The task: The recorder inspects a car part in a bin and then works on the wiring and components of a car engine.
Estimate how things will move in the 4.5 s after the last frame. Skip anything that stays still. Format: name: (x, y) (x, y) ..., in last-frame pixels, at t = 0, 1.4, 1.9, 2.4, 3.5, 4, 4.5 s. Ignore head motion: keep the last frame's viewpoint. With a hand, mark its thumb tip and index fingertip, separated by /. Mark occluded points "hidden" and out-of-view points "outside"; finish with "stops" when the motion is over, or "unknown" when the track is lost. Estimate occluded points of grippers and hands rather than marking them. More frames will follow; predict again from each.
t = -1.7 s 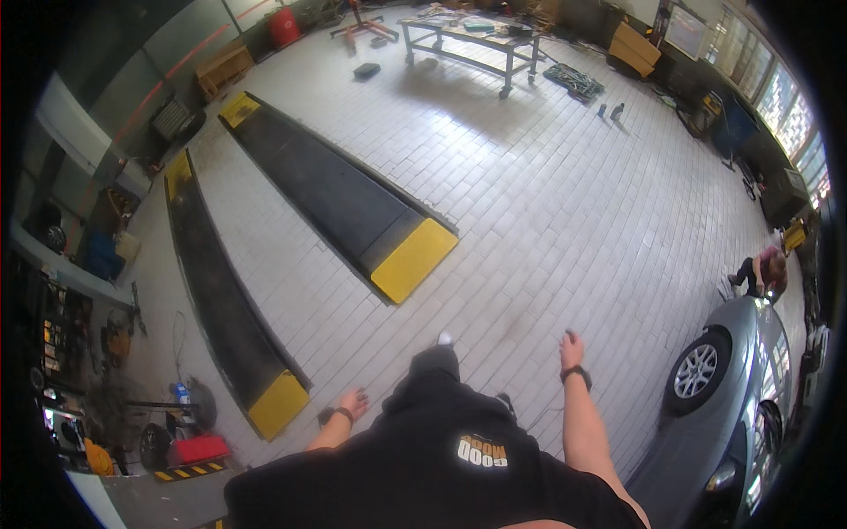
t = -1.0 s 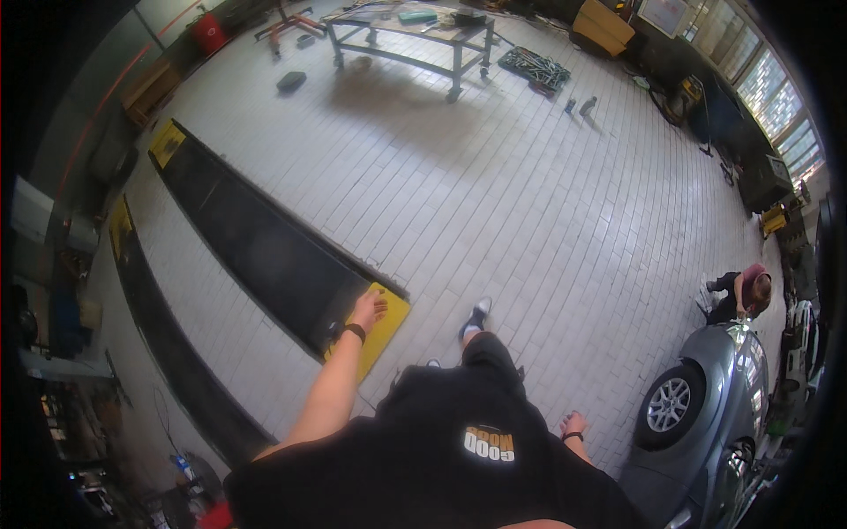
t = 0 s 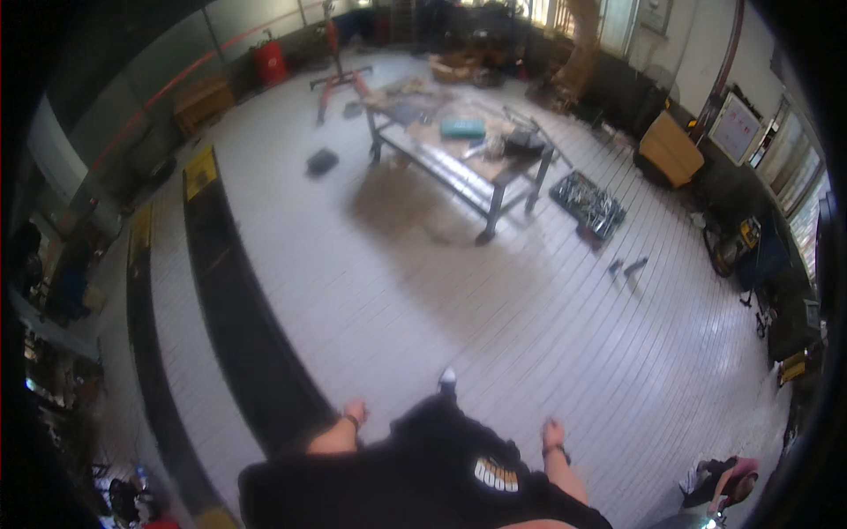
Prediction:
small thin screwdriver: hidden (566, 253) hidden hidden (375, 334) (312, 507) hidden
left hand: (365, 402)/(366, 405) (413, 256)/(413, 254) (391, 208)/(390, 212) (530, 393)/(523, 393) (518, 476)/(512, 479) outside outside
right hand: (547, 421)/(546, 420) (565, 245)/(562, 246) (546, 212)/(543, 214) (447, 197)/(447, 201) (364, 339)/(365, 341) (308, 510)/(311, 510) (285, 493)/(282, 488)

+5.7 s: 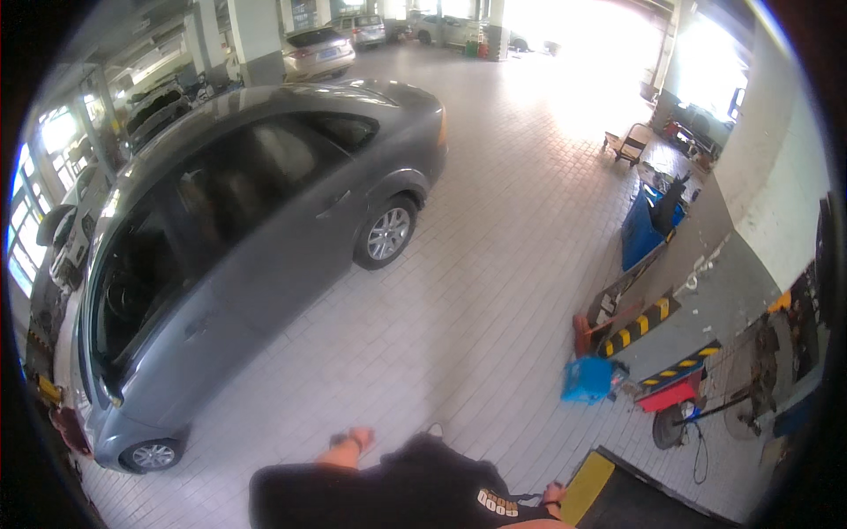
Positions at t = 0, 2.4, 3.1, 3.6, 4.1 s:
small thin screwdriver: hidden (580, 140) (592, 126) (598, 119) hidden
left hand: (374, 433)/(375, 432) (491, 150)/(492, 153) (517, 122)/(516, 124) (534, 120)/(533, 122) (556, 97)/(555, 99)
right hand: (551, 482)/(551, 482) (578, 141)/(579, 142) (583, 152)/(581, 150) (600, 118)/(599, 119) (598, 125)/(597, 125)

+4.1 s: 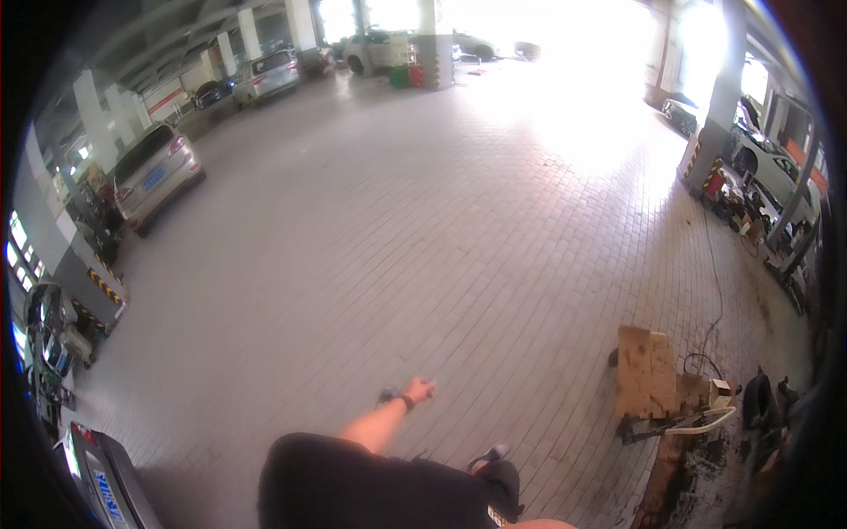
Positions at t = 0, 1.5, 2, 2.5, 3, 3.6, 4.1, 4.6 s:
small thin screwdriver: hidden hidden (639, 218) hidden hidden (666, 172) hidden hidden
left hand: (434, 384)/(432, 388) (532, 215)/(531, 221) (533, 196)/(532, 199) (553, 168)/(551, 168) (583, 149)/(581, 150) (601, 149)/(601, 150) (626, 138)/(624, 139) (614, 131)/(615, 131)
right hand: (540, 524)/(536, 525) (636, 294)/(636, 298) (640, 214)/(639, 216) (645, 223)/(643, 222) (636, 217)/(633, 214) (666, 172)/(665, 172) (664, 185)/(662, 183) (669, 161)/(669, 164)

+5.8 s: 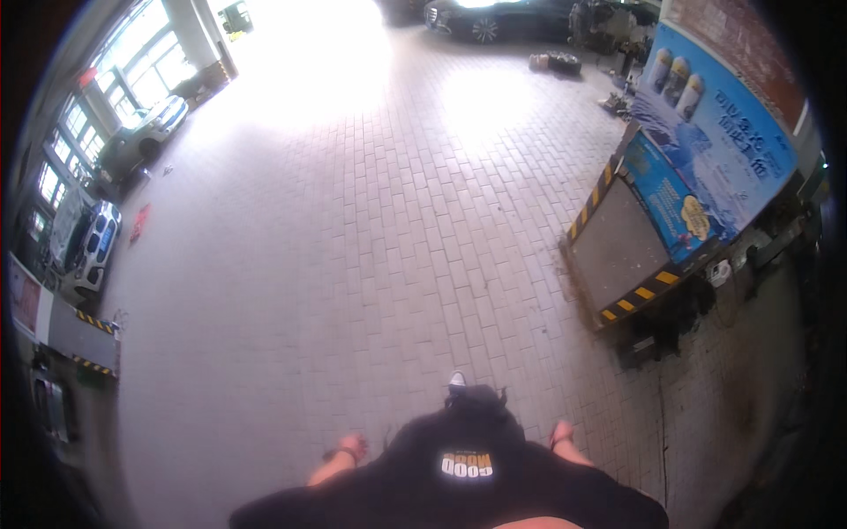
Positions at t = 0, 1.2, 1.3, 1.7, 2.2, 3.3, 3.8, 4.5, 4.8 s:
small thin screwdriver: hidden hidden hidden (501, 99) hidden (535, 76) (549, 69) (567, 62) (569, 58)
left hand: (360, 435)/(364, 435) (373, 160)/(375, 163) (370, 168)/(374, 171) (393, 139)/(395, 145) (422, 84)/(424, 88) (463, 71)/(463, 73) (493, 48)/(493, 50) (509, 28)/(509, 31) (518, 16)/(518, 18)
right hand: (558, 422)/(556, 426) (527, 229)/(523, 228) (520, 193)/(514, 193) (502, 97)/(501, 99) (518, 142)/(517, 141) (537, 76)/(536, 75) (531, 76)/(530, 76) (568, 61)/(568, 62) (557, 79)/(556, 78)

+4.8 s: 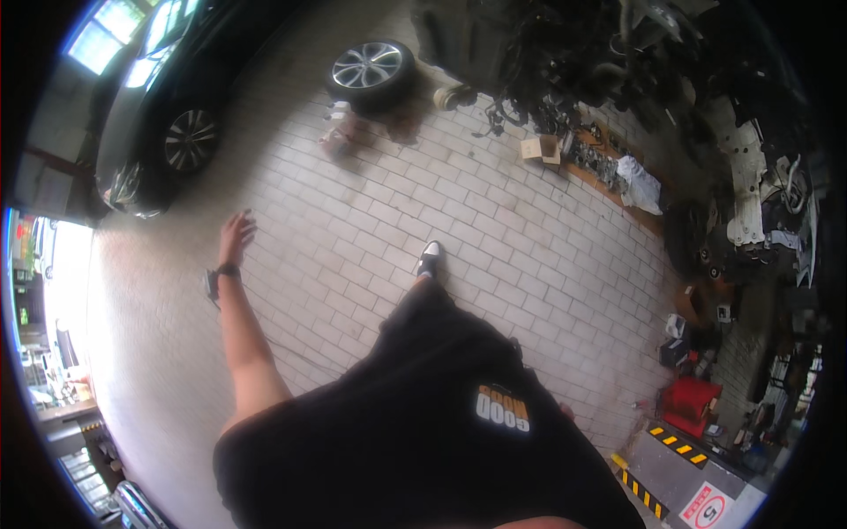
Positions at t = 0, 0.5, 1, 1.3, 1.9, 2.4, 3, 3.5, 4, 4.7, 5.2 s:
black wiring harness with connectors: hidden (489, 108) (492, 124) (485, 136) (537, 166) (562, 168) (572, 165) stops
small thin screwdriver: (572, 332) (581, 312) (591, 288) (547, 215) hidden hidden hidden hidden hidden hidden hidden
left hand: (242, 214)/(249, 211) (472, 115)/(476, 104) (483, 139)/(481, 138) (484, 152)/(481, 139) (531, 178)/(535, 174) (560, 167)/(564, 164) (560, 161)/(562, 157) (554, 161)/(559, 159) (558, 164)/(562, 181) (567, 172)/(572, 178) (569, 172)/(575, 176)
right hand: (562, 401)/(560, 403) (587, 368)/(584, 370) (596, 286)/(594, 284) (548, 214)/(546, 213) (551, 208)/(561, 197) (573, 244)/(566, 243) (585, 207)/(594, 198) (599, 195)/(602, 187) (594, 196)/(604, 186) (591, 198)/(603, 191) (597, 212)/(594, 202)

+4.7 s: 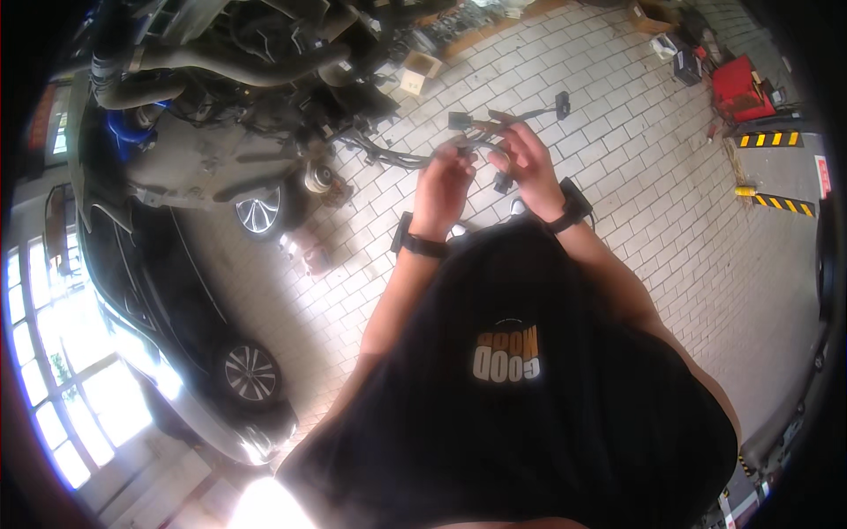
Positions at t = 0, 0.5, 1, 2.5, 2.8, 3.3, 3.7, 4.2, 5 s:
black wiring harness with connectors: (450, 149) (449, 144) (449, 146) (454, 151) (446, 149) (454, 151) (455, 148) (448, 150) (408, 169)
small thin screwdriver: hidden hidden hidden hidden (510, 141) (517, 137) (524, 133) (532, 128) (511, 168)
left hand: (449, 151)/(460, 141) (451, 148)/(459, 136) (452, 150)/(461, 138) (451, 147)/(462, 145) (444, 145)/(451, 150) (444, 151)/(455, 156) (445, 148)/(456, 152) (458, 152)/(464, 143) (437, 165)/(435, 164)
right hand: (493, 156)/(495, 122) (514, 143)/(501, 134) (511, 149)/(502, 138) (514, 154)/(504, 135) (531, 132)/(514, 124) (537, 132)/(528, 128) (521, 142)/(529, 133) (529, 133)/(539, 126) (516, 159)/(512, 167)

